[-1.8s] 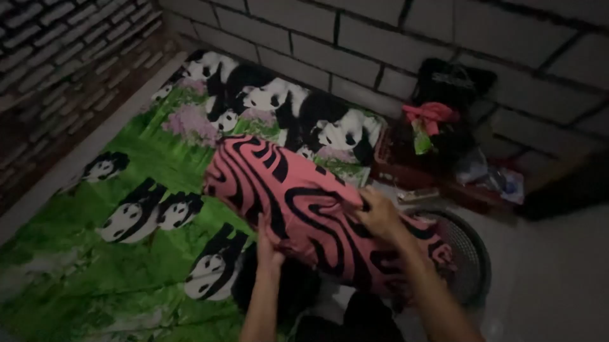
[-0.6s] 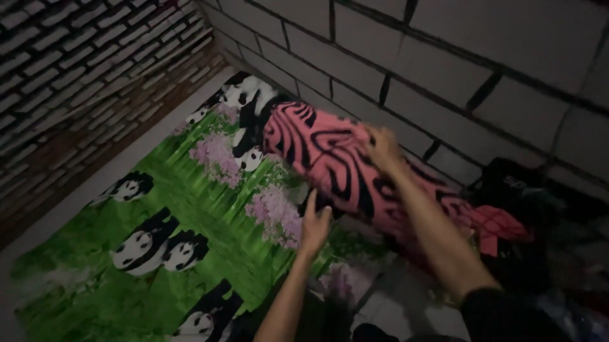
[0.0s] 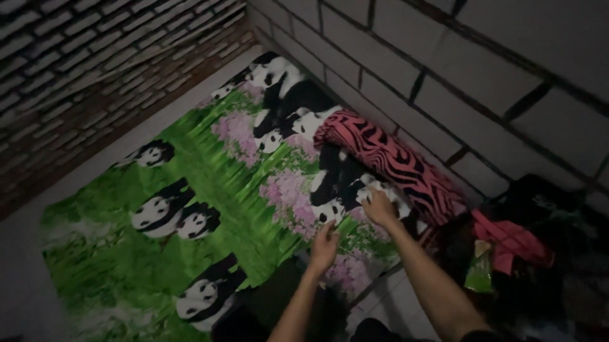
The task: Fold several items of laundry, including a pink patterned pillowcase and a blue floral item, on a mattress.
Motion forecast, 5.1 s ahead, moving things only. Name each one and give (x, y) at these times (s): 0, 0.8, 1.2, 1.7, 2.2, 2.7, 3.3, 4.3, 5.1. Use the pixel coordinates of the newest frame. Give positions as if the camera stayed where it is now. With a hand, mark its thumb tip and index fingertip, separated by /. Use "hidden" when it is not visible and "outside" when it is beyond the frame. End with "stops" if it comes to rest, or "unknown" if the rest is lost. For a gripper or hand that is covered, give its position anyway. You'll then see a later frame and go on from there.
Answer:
left hand: (337, 232)/(334, 218) (224, 335)/(214, 325) outside outside outside outside outside outside outside
right hand: (362, 200)/(368, 186) (238, 326)/(231, 312) outside outside outside outside unknown

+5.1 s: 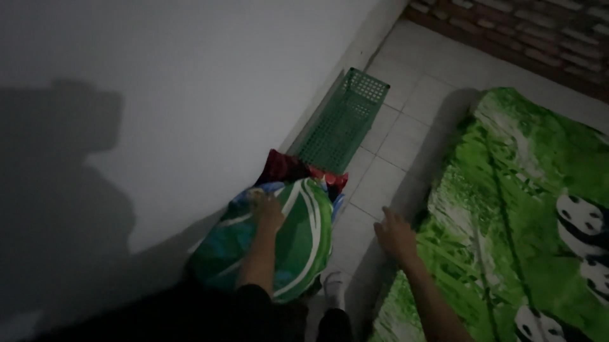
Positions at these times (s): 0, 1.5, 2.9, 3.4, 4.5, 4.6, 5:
green and teal pillow with white stripes: (271, 237) (308, 258) outside outside outside outside outside
left hand: (281, 213)/(271, 193) (323, 263)/(316, 233) outside outside outside outside outside
right hand: (376, 224)/(385, 209) (358, 291)/(365, 252) outside outside outside outside outside

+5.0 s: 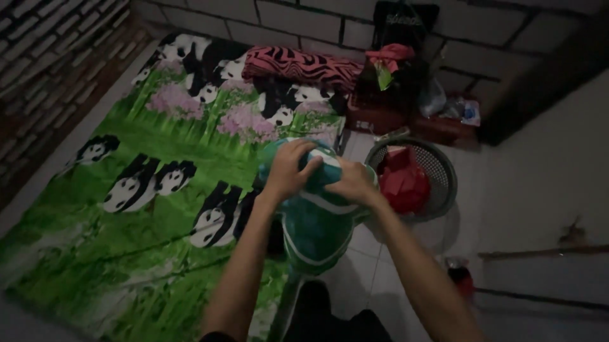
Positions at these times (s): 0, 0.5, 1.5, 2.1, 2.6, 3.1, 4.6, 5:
green and teal pillow with white stripes: (316, 207) (314, 134) (305, 89) (301, 99) (301, 99) (301, 99) hidden hidden
left hand: (319, 159)/(314, 146) (301, 82)/(293, 62) (282, 34)/(274, 16) (284, 58)/(278, 48) (262, 80)/(258, 80) (213, 148)/(214, 154) outside outside
right hand: (326, 187)/(329, 161) (318, 100)/(323, 80) (301, 42)/(313, 20) (290, 84)/(291, 75) (267, 93)/(265, 89) (228, 155)/(224, 157) outside outside

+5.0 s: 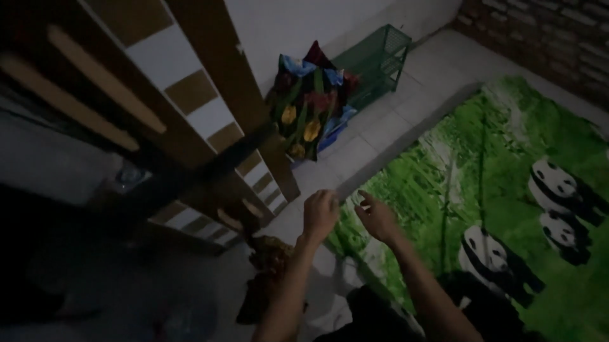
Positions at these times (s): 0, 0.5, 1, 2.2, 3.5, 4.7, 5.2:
dark floral pillow with blue corners: (306, 106) (306, 106) (306, 106) (309, 109) (377, 117) (412, 222) (433, 311)
left hand: (336, 200)/(334, 194) (337, 124)/(337, 122) (358, 71)/(360, 69) (303, 67)/(302, 62) (372, 99)/(362, 101) (449, 165)/(457, 167) (490, 286)/(515, 293)
right hand: (357, 207)/(361, 189) (362, 137)/(368, 122) (385, 88)/(392, 78) (359, 13)/(367, 8) (379, 106)/(393, 80) (421, 218)/(442, 209) (464, 313)/(468, 317)

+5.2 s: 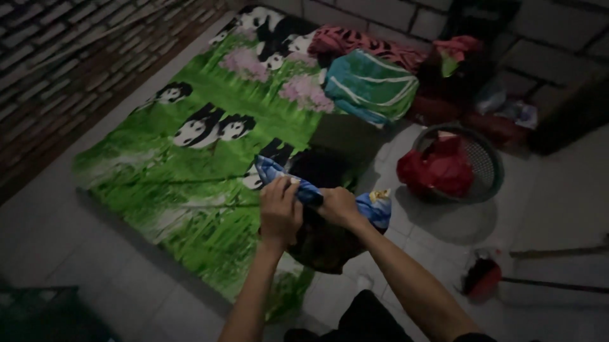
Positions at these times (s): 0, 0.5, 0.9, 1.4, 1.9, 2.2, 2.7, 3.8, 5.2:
dark floral pillow with blue corners: (324, 219) (379, 177) (397, 143) (387, 95) (373, 54) (372, 47) (366, 66) (366, 66) hidden
left hand: (296, 198)/(295, 182) (388, 138)/(389, 117) (403, 105)/(401, 79) (391, 53)/(390, 27) (378, 24)/(376, 1) (374, 20)/outside (371, 34)/(364, 18) (311, 125)/(310, 129) (257, 288)/(276, 291)
right hand: (320, 204)/(321, 200) (387, 150)/(386, 149) (410, 114)/(408, 111) (398, 60)/(400, 61) (393, 16)/(400, 26) (403, 18)/(412, 31) (370, 46)/(370, 37) (320, 116)/(304, 108) (256, 249)/(239, 252)

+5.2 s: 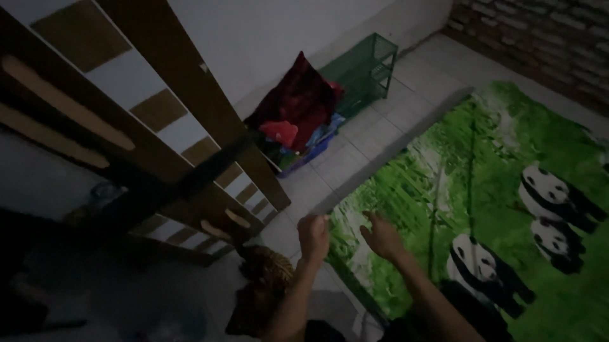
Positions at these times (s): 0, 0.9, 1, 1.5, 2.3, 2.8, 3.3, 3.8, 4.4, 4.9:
dark red pillow: (293, 106) (293, 106) (293, 106) (293, 106) (293, 106) (293, 106) (293, 106) (301, 110) (307, 92) (310, 99)
left hand: (324, 217)/(315, 232) (294, 161)/(294, 157) (298, 156)/(298, 153) (323, 111)/(324, 111) (350, 78)/(351, 79) (335, 54)/(338, 54) (328, 62)/(330, 57) (310, 62)/(312, 59) (319, 43)/(322, 40) (326, 56)/(328, 57)
right hand: (361, 227)/(364, 211) (316, 167)/(325, 159) (320, 162)/(329, 154) (348, 124)/(356, 118) (370, 85)/(378, 86) (356, 53)/(363, 51) (359, 32)/(366, 27) (358, 21)/(364, 18) (336, 40)/(339, 33) (333, 62)/(337, 50)

